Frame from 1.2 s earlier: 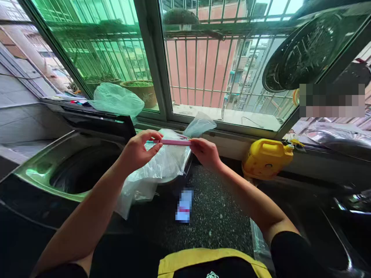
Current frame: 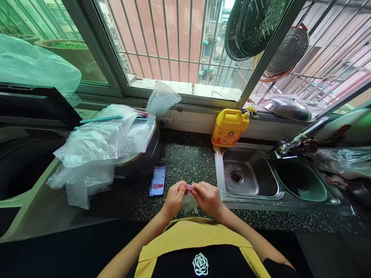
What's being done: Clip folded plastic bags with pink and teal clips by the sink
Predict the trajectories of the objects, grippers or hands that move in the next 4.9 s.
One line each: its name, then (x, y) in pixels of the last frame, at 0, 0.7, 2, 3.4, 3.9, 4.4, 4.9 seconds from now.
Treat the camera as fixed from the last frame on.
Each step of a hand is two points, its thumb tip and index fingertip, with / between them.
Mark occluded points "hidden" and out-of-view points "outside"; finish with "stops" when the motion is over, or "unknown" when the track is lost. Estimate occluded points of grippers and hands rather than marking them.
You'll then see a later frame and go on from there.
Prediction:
pink bag clip: (190, 188) (190, 191) (187, 186) (214, 172) (211, 172) (225, 167) (220, 157)
small clear plastic bag: (189, 203) (189, 208) (187, 199) (189, 187) (195, 183) (198, 178) (201, 183)
left hand: (186, 182)/(186, 194) (187, 185)/(187, 197) (187, 183)/(189, 189) (187, 176)/(186, 178) (189, 174)/(187, 177) (173, 165)/(173, 168) (201, 176)/(199, 173)
right hand: (193, 190)/(191, 188) (194, 193)/(191, 191) (192, 189)/(189, 187) (204, 175)/(205, 174) (205, 173)/(207, 179) (217, 167)/(216, 168) (214, 162)/(214, 165)

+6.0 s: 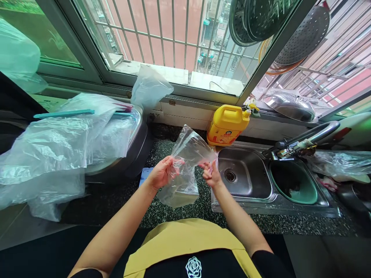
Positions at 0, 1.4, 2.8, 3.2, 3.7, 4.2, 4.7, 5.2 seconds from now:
pink bag clip: (212, 166) (201, 166) (204, 146) (191, 176) (185, 193) (182, 197) (187, 189) (186, 190)
small clear plastic bag: (187, 168) (187, 182) (190, 135) stops
left hand: (175, 158)/(174, 163) (171, 176)/(168, 178) (196, 138)/(197, 137) (190, 167)/(189, 175) (183, 193)/(181, 194) (179, 196)/(180, 196) (164, 185)/(160, 178) (159, 190)/(154, 182)
right hand: (215, 158)/(202, 163) (195, 168)/(202, 174) (203, 147)/(201, 148) (193, 179)/(190, 178) (190, 198)/(187, 191) (187, 199)/(186, 198) (188, 190)/(187, 190) (188, 192)/(187, 191)

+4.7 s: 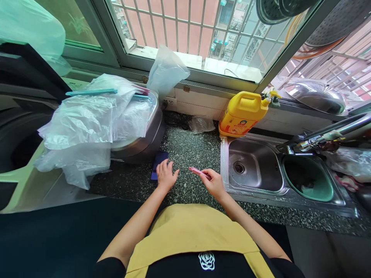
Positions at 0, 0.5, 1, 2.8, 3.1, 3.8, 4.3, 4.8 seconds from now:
pink bag clip: (199, 173) (198, 174) (196, 179) (222, 151) (223, 149) hidden hidden hidden
teal bag clip: (96, 91) (96, 91) (96, 91) (96, 91) (96, 91) (96, 91) (92, 92) (80, 85)
folded clear plastic bag: hidden hidden hidden hidden hidden hidden (96, 109) (89, 105)
left hand: (176, 170)/(172, 163) (171, 173)/(167, 166) (195, 179)/(190, 182) (222, 155)/(223, 153) (220, 157)/(218, 153) (79, 99)/(86, 99) (63, 91)/(72, 88) (54, 81)/(58, 82)
right hand: (201, 174)/(200, 174) (201, 175)/(200, 175) (201, 182)/(200, 183) (223, 154)/(222, 156) (221, 153)/(223, 153) (134, 117)/(134, 119) (112, 93)/(110, 86) (109, 91)/(108, 91)

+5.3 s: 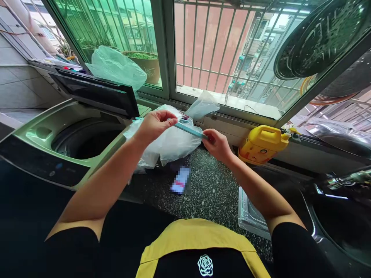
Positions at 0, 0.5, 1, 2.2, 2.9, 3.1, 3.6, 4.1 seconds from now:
teal bag clip: (190, 130) (235, 168) (245, 187) (237, 194) (233, 189) (234, 188) (240, 186) (233, 183)
folded clear plastic bag: (185, 141) (225, 173) (236, 195) (229, 201) (229, 200) (229, 199) (225, 197) (227, 195)
left hand: (178, 120)/(176, 120) (220, 163)/(215, 161) (236, 186)/(232, 186) (224, 184)/(219, 196) (228, 190)/(226, 190) (230, 191)/(228, 191) (227, 187)/(224, 190) (227, 188)/(226, 190)
right hand: (203, 139)/(201, 135) (238, 177)/(236, 176) (241, 191)/(239, 182) (240, 204)/(236, 200) (237, 200)/(235, 196) (238, 199)/(235, 192) (240, 196)/(240, 187) (236, 192)/(233, 189)

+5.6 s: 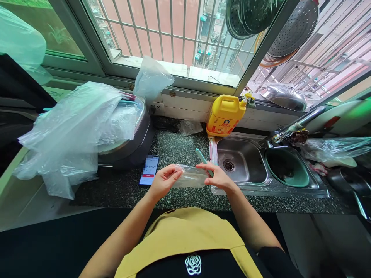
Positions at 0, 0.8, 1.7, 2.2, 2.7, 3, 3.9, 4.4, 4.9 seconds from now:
teal bag clip: (204, 161) (202, 157) (203, 124) (202, 125) (201, 120) (199, 136) (176, 170) (185, 170) (191, 176)
folded clear plastic bag: (190, 177) (194, 179) (184, 127) (185, 128) (188, 124) (185, 126) stops
left hand: (182, 172)/(183, 175) (192, 171)/(192, 166) (178, 117)/(172, 114) (184, 128)/(186, 125) (186, 124)/(187, 120) (195, 135)/(196, 140) (170, 166)/(170, 164) (178, 168)/(178, 170) (171, 166)/(169, 161)
right hand: (201, 179)/(197, 170) (197, 170)/(197, 172) (196, 123)/(197, 124) (195, 123)/(197, 124) (198, 124)/(197, 125) (194, 141)/(188, 141) (185, 176)/(181, 177) (196, 177)/(191, 170) (197, 172)/(193, 167)

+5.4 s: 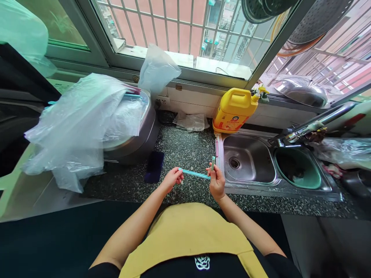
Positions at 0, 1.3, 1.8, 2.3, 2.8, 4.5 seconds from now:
teal bag clip: (196, 174) (184, 174) (184, 173) (185, 175) (186, 175) (213, 142)
left hand: (184, 169)/(183, 174) (175, 170)/(176, 171) (182, 173)/(179, 177) (183, 175)/(180, 180) (185, 174)/(182, 180) (209, 148)/(210, 146)
right hand: (211, 171)/(208, 165) (192, 179)/(188, 176) (194, 179)/(189, 173) (197, 181)/(191, 173) (198, 180)/(192, 173) (210, 149)/(211, 150)

